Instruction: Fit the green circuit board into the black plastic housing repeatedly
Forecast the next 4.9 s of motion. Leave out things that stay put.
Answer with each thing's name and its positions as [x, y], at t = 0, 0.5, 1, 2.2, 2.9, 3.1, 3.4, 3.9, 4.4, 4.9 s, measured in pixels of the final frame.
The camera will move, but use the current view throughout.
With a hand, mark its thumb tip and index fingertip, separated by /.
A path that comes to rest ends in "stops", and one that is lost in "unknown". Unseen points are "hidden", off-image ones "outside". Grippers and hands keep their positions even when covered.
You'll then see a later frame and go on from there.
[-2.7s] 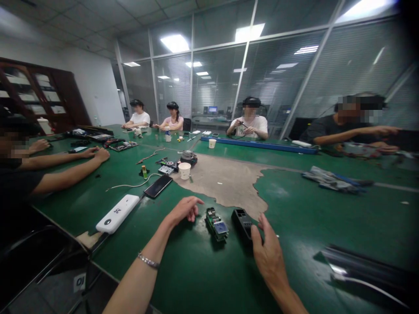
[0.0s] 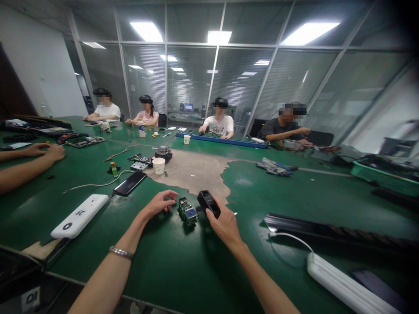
black plastic housing: [209, 204] [209, 207] [187, 203] [200, 195] [208, 211] [209, 211] [209, 207] [187, 203] [185, 209] [189, 203]
right hand: [211, 209]/[214, 196] [210, 212]/[213, 200] [188, 209]/[191, 194] [202, 201]/[204, 187] [209, 217]/[214, 201] [210, 218]/[214, 202] [210, 213]/[213, 199] [189, 209]/[191, 193] [186, 215]/[190, 200] [192, 210]/[193, 195]

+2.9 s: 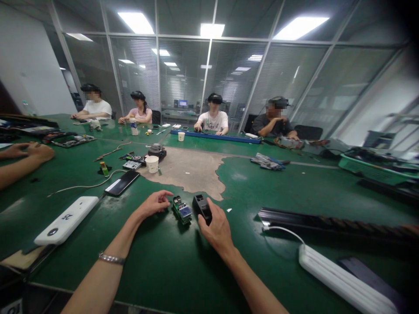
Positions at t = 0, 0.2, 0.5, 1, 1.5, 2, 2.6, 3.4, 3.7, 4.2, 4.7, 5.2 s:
black plastic housing: [202, 208] [203, 209] [203, 205] [180, 202] [178, 209] [182, 202] [206, 210] [182, 202] [179, 208] [180, 206] [198, 198] [202, 211]
right hand: [203, 215]/[208, 199] [204, 216]/[208, 199] [204, 211]/[207, 196] [182, 208]/[185, 191] [179, 214]/[183, 199] [185, 209]/[186, 194] [205, 218]/[213, 201] [183, 210]/[187, 191] [181, 217]/[185, 198] [179, 214]/[186, 195] [199, 200]/[202, 186] [202, 217]/[206, 200]

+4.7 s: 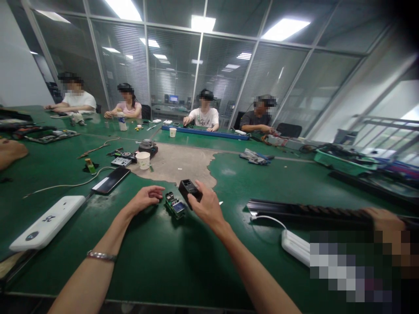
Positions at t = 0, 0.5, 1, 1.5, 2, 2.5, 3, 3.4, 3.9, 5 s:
black plastic housing: [191, 192] [195, 205] [186, 193] [170, 201] [170, 203] [186, 188] [197, 203] [198, 203] [185, 190] [169, 201]
left hand: [158, 202]/[165, 189] [161, 196]/[164, 191] [161, 196]/[164, 191] [161, 196]/[164, 190] [162, 195]/[164, 190] [163, 197]/[167, 189] [163, 190]/[166, 188] [168, 193]/[168, 190] [163, 186]/[166, 187] [164, 189]/[166, 188]
right hand: [192, 194]/[195, 181] [195, 210]/[199, 194] [186, 199]/[189, 183] [172, 208]/[172, 193] [170, 209]/[174, 192] [188, 192]/[190, 179] [196, 208]/[202, 191] [200, 211]/[202, 194] [187, 197]/[189, 182] [171, 208]/[173, 195]

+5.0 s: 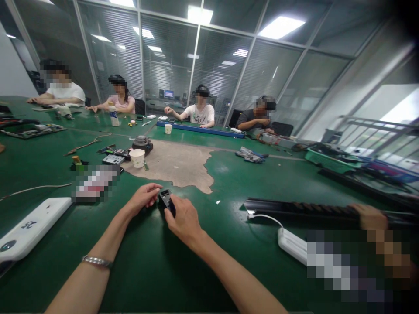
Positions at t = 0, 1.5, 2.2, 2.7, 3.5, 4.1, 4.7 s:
black plastic housing: [167, 202] [182, 189] [168, 203] [173, 202] [191, 199] [177, 192] [170, 204]
right hand: [169, 210]/[170, 197] [184, 194]/[185, 179] [169, 214]/[173, 192] [172, 210]/[176, 190] [194, 207]/[198, 187] [178, 198]/[180, 185] [169, 215]/[175, 193]

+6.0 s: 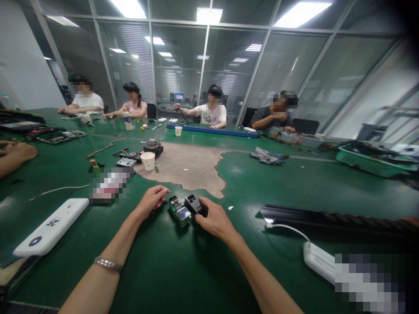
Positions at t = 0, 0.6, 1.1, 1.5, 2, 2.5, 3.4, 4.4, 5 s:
black plastic housing: [196, 206] [180, 204] [177, 208] [180, 202] [201, 197] [199, 199] [179, 206] [179, 207] [196, 206]
right hand: [200, 214]/[198, 198] [181, 210]/[182, 195] [177, 214]/[181, 199] [183, 213]/[184, 195] [204, 205]/[208, 188] [202, 208]/[201, 192] [182, 217]/[181, 198] [182, 215]/[182, 196] [198, 212]/[199, 193]

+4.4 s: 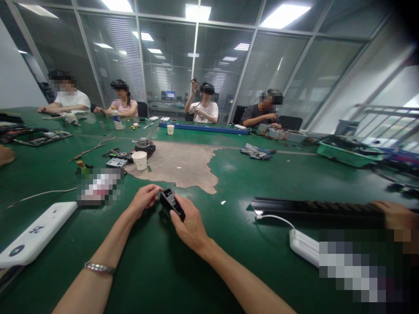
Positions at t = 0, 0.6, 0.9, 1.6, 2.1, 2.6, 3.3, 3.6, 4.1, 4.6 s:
black plastic housing: [172, 204] [189, 202] [188, 195] [166, 206] [170, 210] [185, 196] [186, 199] [177, 198] [170, 203] [172, 213]
left hand: [161, 188]/[163, 191] [161, 188]/[163, 190] [161, 188]/[163, 190] [160, 188]/[162, 191] [160, 188]/[163, 191] [161, 188]/[162, 191] [159, 188]/[161, 191] [158, 187]/[159, 190] [159, 186]/[163, 189] [166, 196]/[167, 193]
right hand: [175, 212]/[175, 193] [192, 208]/[192, 190] [189, 198]/[191, 185] [167, 213]/[169, 196] [171, 220]/[169, 201] [187, 202]/[189, 186] [189, 204]/[192, 189] [180, 207]/[181, 192] [173, 207]/[173, 194] [166, 223]/[171, 202]

